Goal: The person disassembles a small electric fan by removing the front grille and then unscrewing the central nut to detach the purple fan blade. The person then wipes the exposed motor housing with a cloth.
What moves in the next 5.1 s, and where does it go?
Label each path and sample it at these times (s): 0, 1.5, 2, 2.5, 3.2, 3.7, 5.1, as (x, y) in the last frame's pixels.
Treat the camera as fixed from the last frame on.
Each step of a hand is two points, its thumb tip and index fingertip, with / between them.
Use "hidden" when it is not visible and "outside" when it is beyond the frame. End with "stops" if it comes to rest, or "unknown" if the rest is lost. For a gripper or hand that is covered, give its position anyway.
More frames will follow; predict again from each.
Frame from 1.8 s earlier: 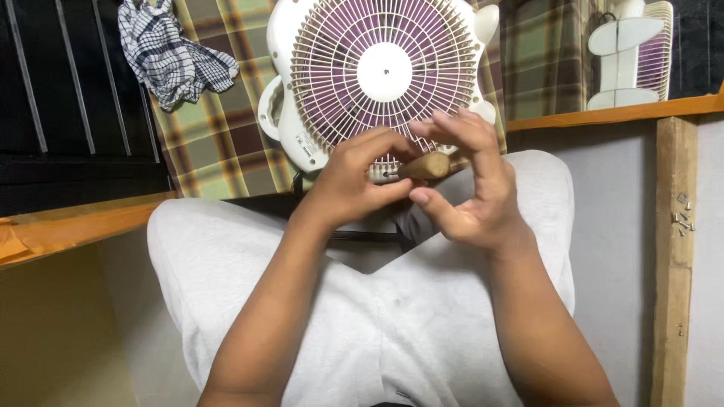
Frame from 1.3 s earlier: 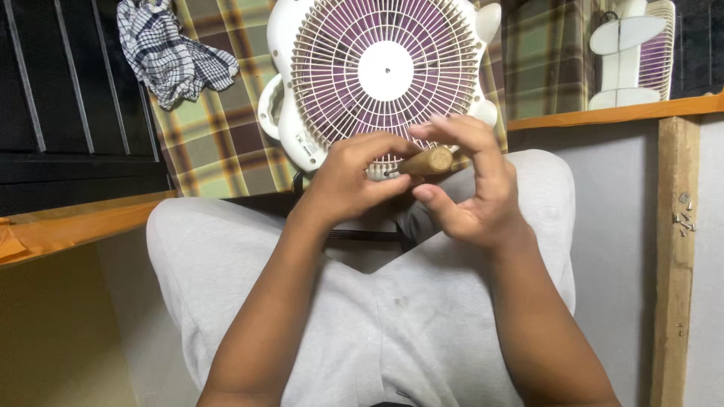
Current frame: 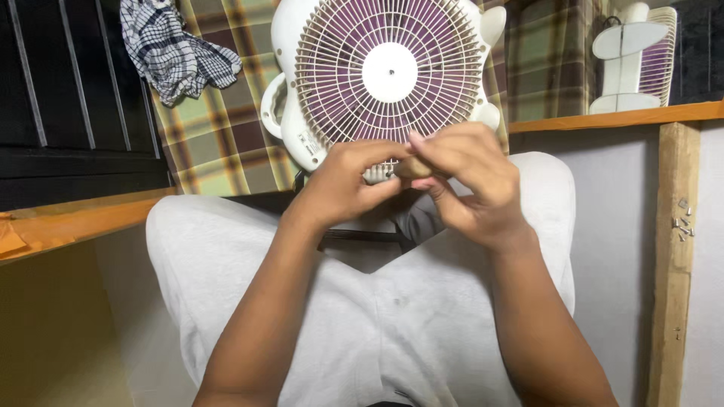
wooden-handled screwdriver: (412, 168) (419, 170) (432, 173) (468, 165) (525, 145) (532, 150) (494, 94)
small metal screw: hidden hidden hidden (367, 171) (382, 163) (401, 163) (424, 172)
left hand: (405, 184)/(416, 149) (362, 192)/(348, 170) (360, 187)/(348, 163) (375, 184)/(367, 168) (378, 168)/(376, 163) (399, 171)/(398, 164) (432, 177)/(432, 166)
right hand: (408, 177)/(413, 137) (412, 181)/(419, 135) (431, 181)/(449, 138) (507, 173)/(528, 123) (617, 135)/(613, 109) (633, 144)/(613, 128) (482, 129)/(503, 123)

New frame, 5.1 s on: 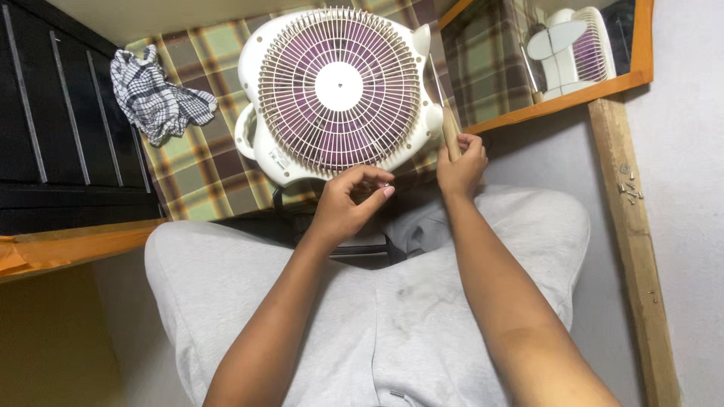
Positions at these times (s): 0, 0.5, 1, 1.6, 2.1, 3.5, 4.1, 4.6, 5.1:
white fan grille cover: (339, 86) (339, 86) (339, 86) (339, 86) (339, 86) (339, 86) (339, 86) (339, 86) (336, 102)
fan body with purple blade: (339, 102) (339, 102) (339, 102) (339, 102) (339, 102) (339, 102) (339, 102) (339, 102) (338, 117)
small metal screw: (385, 187) (386, 186) (385, 187) (386, 185) (394, 185) (618, 194) hidden hidden hidden
left hand: (392, 191)/(391, 181) (390, 193)/(389, 174) (390, 195)/(389, 177) (391, 193)/(389, 175) (394, 191)/(385, 170) (577, 211)/(582, 188) (552, 210)/(551, 196) (317, 218)/(311, 203) (339, 193)/(289, 165)
right hand: (443, 147)/(460, 139) (443, 146)/(458, 138) (437, 145)/(449, 141) (438, 146)/(460, 136) (432, 146)/(437, 139) (620, 204)/(624, 201) (603, 207)/(608, 203) (461, 166)/(469, 149) (441, 161)/(453, 150)

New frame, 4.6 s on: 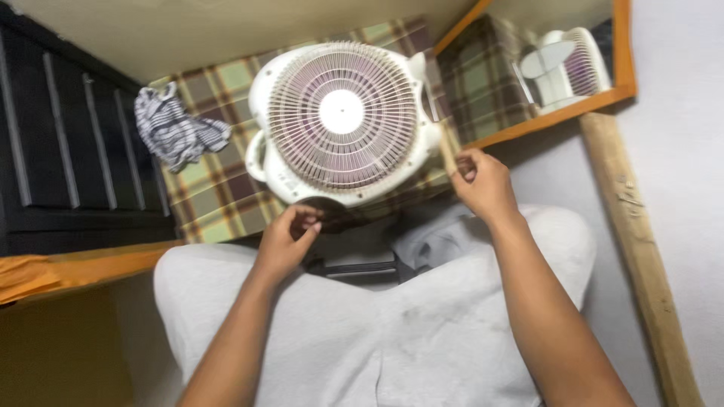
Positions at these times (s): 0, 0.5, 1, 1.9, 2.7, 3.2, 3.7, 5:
wooden-handled screwdriver: (442, 136) (435, 132) (447, 112) (419, 101) (429, 163) (433, 154) (388, 158) (297, 193)
white fan grille cover: (342, 111) (330, 117) (337, 129) (331, 131) (337, 141) (323, 140) (284, 153) (229, 143)
fan body with purple blade: (343, 127) (329, 131) (332, 135) (316, 124) (297, 136) stops
left hand: (318, 226)/(313, 213) (338, 203)/(291, 178) (311, 208)/(272, 175) (308, 187)/(266, 167) (305, 184)/(266, 162) (284, 181)/(257, 158) (247, 174)/(239, 167) (237, 212)/(212, 162)
right hand: (452, 172)/(460, 157) (436, 171)/(447, 161) (456, 133)/(464, 118) (431, 107)/(431, 101) (414, 124)/(415, 143) (415, 127)/(413, 130) (354, 166)/(366, 119) (269, 206)/(278, 142)

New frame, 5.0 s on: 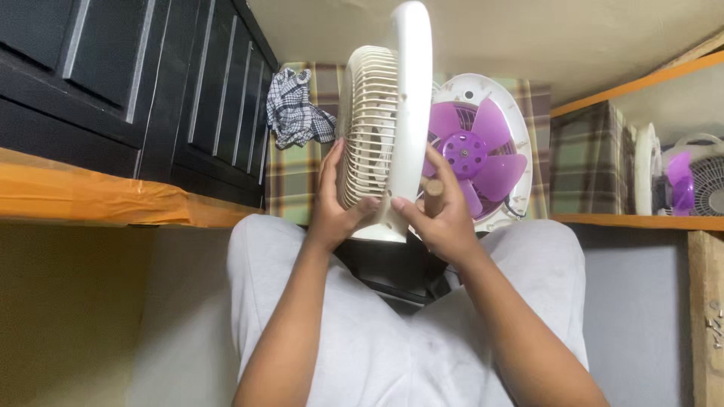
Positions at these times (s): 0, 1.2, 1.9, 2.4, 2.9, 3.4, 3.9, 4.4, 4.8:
wooden-handled screwdriver: (433, 197) (401, 206) (289, 163) (267, 170) (367, 207) (442, 236) (537, 205) (530, 209) (531, 208)
white fan grille cover: (382, 133) (353, 128) (265, 77) (256, 92) (257, 116) stops
checkered cloth: (296, 111) (297, 125) (224, 145) (213, 155) (328, 166) (346, 156) (340, 162) stops
left hand: (365, 196)/(341, 144) (294, 124)/(290, 121) (240, 192)/(231, 185) (235, 215)/(220, 200) (356, 217)/(336, 208) (366, 189)/(354, 165) (369, 208)/(360, 202) (438, 248)/(423, 210) (412, 241)/(427, 215)
right hand: (400, 200)/(421, 145) (372, 201)/(373, 182) (273, 171)/(283, 117) (238, 183)/(251, 125) (323, 182)/(322, 169) (442, 188)/(436, 187) (579, 164)/(569, 170) (551, 167)/(545, 163) (549, 163)/(543, 159)

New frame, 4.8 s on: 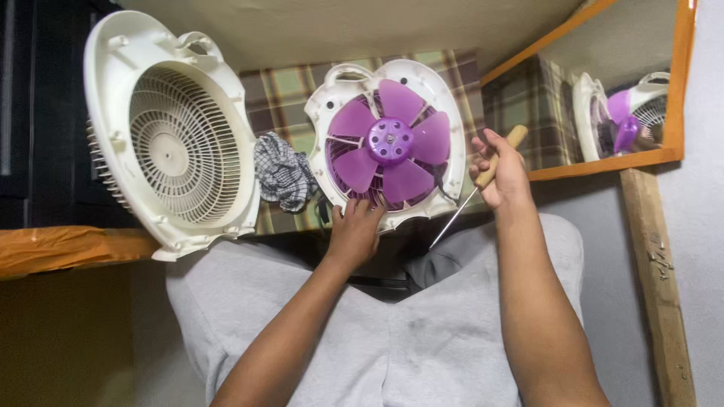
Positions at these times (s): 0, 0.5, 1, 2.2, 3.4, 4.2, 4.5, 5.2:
wooden-handled screwdriver: (482, 183) (483, 182) (485, 181) (484, 178) (500, 177) (497, 151) (494, 145) (490, 136)
white fan grille cover: (172, 150) (172, 159) (156, 127) (170, 128) (161, 128) stops
fan body with purple blade: (390, 141) (391, 151) (391, 151) (391, 151) (391, 151) (392, 156) stops
left hand: (373, 236)/(383, 208) (173, 156)/(107, 132) (145, 179)/(91, 153) (235, 185)/(238, 195) (313, 166)/(315, 164) (349, 176)/(347, 173) (344, 175)/(318, 157) (406, 184)/(391, 137)
right hand: (491, 136)/(486, 132) (489, 131)/(487, 129) (492, 131)/(489, 130) (500, 131)/(497, 132) (547, 145)/(532, 154) (559, 131)/(539, 131) (540, 128)/(537, 120) (515, 127)/(545, 111)

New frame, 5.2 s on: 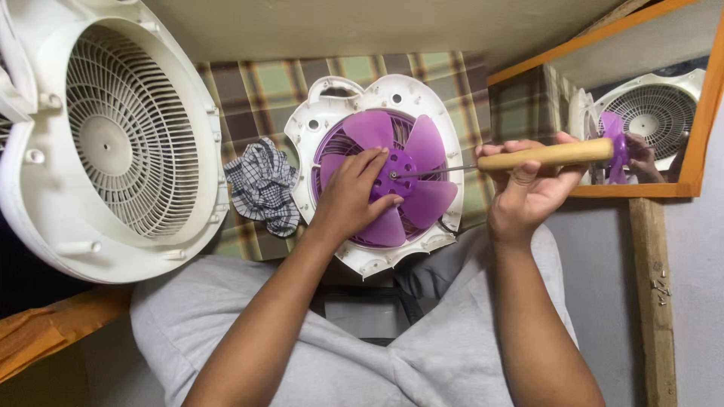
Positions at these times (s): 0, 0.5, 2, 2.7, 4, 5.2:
wooden-handled screwdriver: (498, 163) (491, 158) (434, 165) (423, 152) (469, 164) (474, 168)
left hand: (400, 203)/(385, 150) (400, 202)/(387, 150) (398, 201)/(389, 154) (391, 173)/(397, 167) (387, 185)/(396, 171) (393, 188)/(395, 172)
right hand: (530, 161)/(560, 138) (512, 160)/(546, 135) (422, 177)/(430, 185) (407, 161)/(431, 143) (462, 169)/(511, 146) (497, 178)/(520, 150)

